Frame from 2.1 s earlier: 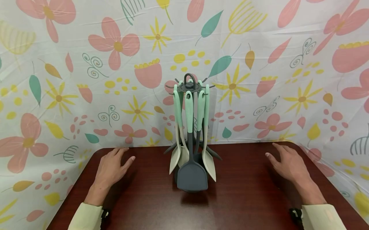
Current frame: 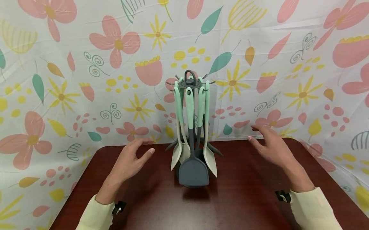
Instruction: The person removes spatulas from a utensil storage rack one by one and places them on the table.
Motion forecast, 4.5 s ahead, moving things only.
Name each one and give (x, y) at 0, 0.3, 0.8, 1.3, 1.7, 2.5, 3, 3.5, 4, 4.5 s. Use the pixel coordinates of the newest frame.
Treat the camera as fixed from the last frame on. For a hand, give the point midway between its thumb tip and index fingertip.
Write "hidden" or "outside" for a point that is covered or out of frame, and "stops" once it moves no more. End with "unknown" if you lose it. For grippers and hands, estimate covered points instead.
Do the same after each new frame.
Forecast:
left hand: (160, 146) (163, 145) (170, 140) (177, 138) (179, 131) (186, 127) (190, 125) (195, 128) stops
right hand: (256, 132) (253, 132) (243, 131) (235, 132) (229, 130) (220, 132) (213, 134) stops

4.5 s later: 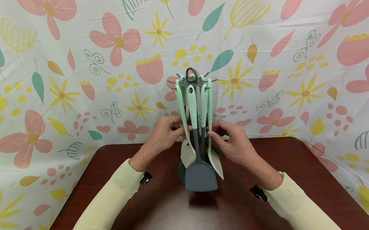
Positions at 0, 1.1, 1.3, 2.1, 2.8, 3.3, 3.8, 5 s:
cream spatula with mint handle: (210, 135) (211, 134) (212, 134) (215, 136) (222, 138) (225, 141) (228, 144) (233, 146)
right hand: (214, 134) (216, 131) (217, 132) (219, 135) (227, 139) (230, 141) (232, 143) (237, 143)

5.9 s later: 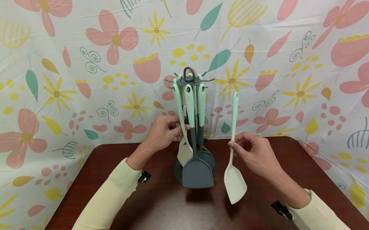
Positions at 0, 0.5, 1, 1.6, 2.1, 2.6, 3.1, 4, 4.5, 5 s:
cream spatula with mint handle: (232, 151) (232, 153) (232, 155) (231, 159) (232, 165) (232, 170) (232, 173) stops
right hand: (236, 144) (235, 147) (237, 149) (234, 152) (235, 158) (235, 163) (235, 168) (236, 170) stops

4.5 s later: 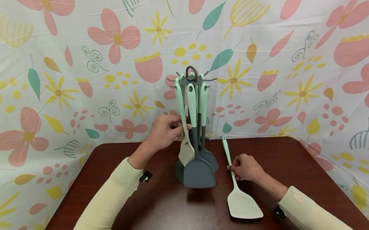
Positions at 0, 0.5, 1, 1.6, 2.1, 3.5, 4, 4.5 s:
right hand: (237, 171) (237, 172) (237, 171) (238, 172) (238, 172) (228, 146) (223, 141) (217, 140)

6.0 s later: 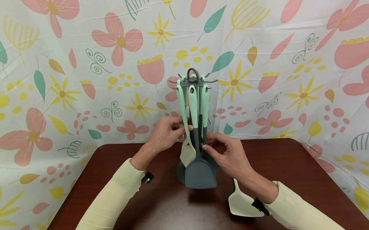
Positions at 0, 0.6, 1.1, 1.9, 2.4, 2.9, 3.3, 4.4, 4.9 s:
dark gray spatula with mint handle: (205, 131) (205, 131) (206, 131) (208, 131) (209, 131) (211, 131) (212, 131) (220, 130) (225, 130)
right hand: (209, 144) (210, 144) (210, 144) (211, 143) (213, 143) (215, 144) (215, 144) (222, 142) (227, 142)

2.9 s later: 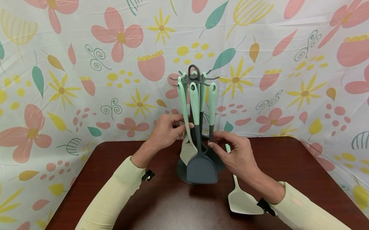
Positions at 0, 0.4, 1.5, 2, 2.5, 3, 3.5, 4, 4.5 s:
dark gray spatula with mint handle: (212, 129) (213, 129) (221, 128) (226, 128) (229, 129) (232, 130) (234, 134) (234, 139) (235, 144)
right hand: (215, 142) (216, 142) (223, 141) (228, 141) (231, 140) (235, 141) (237, 144) (238, 148) (239, 151)

